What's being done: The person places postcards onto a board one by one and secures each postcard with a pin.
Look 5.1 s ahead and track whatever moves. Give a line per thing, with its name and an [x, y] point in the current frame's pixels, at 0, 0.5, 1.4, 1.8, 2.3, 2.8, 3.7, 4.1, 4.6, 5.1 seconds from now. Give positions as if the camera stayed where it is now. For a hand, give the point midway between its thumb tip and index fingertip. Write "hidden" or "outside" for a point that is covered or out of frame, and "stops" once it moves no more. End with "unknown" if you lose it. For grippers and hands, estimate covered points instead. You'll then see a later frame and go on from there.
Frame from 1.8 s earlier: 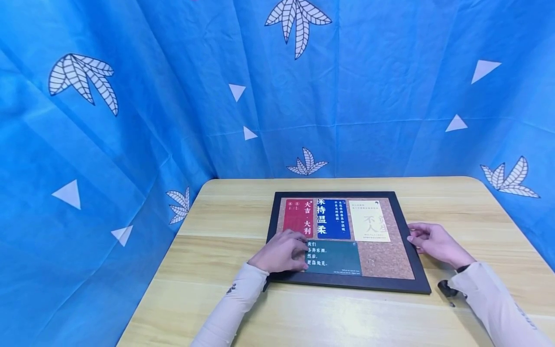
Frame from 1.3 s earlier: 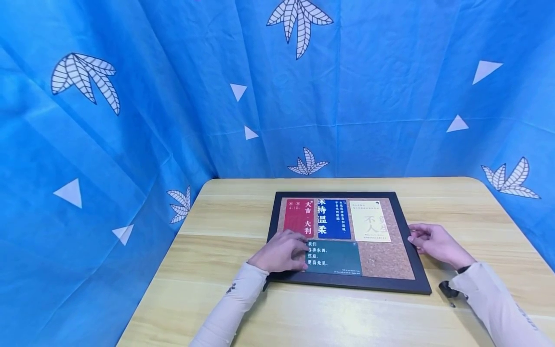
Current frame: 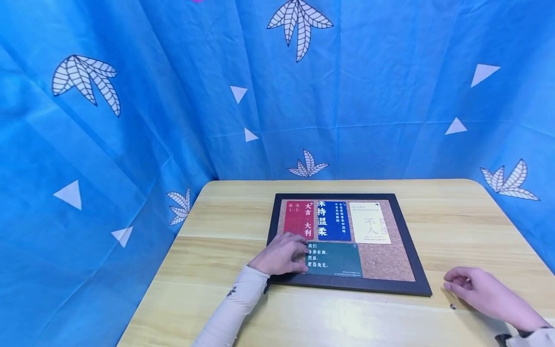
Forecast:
small silver thumbtack: [453, 307] hidden hidden hidden hidden hidden [423, 261] [421, 254] [418, 245] [402, 236]
right hand: [442, 284] [444, 302] [449, 308] [445, 298] [441, 288] [433, 274] [422, 260] [417, 254] [414, 245] [397, 237]

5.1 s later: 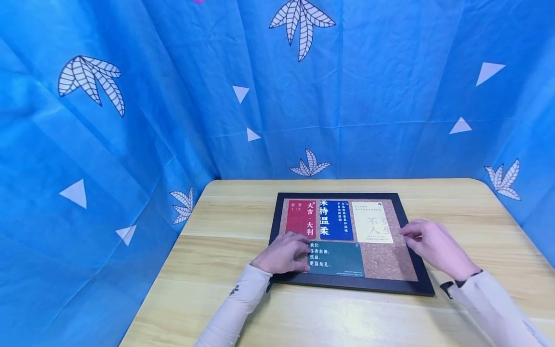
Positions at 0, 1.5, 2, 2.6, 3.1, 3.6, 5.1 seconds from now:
small silver thumbtack: [405, 237] [360, 241] [357, 244] hidden hidden [357, 244] hidden
right hand: [400, 238] [360, 242] [356, 244] stops

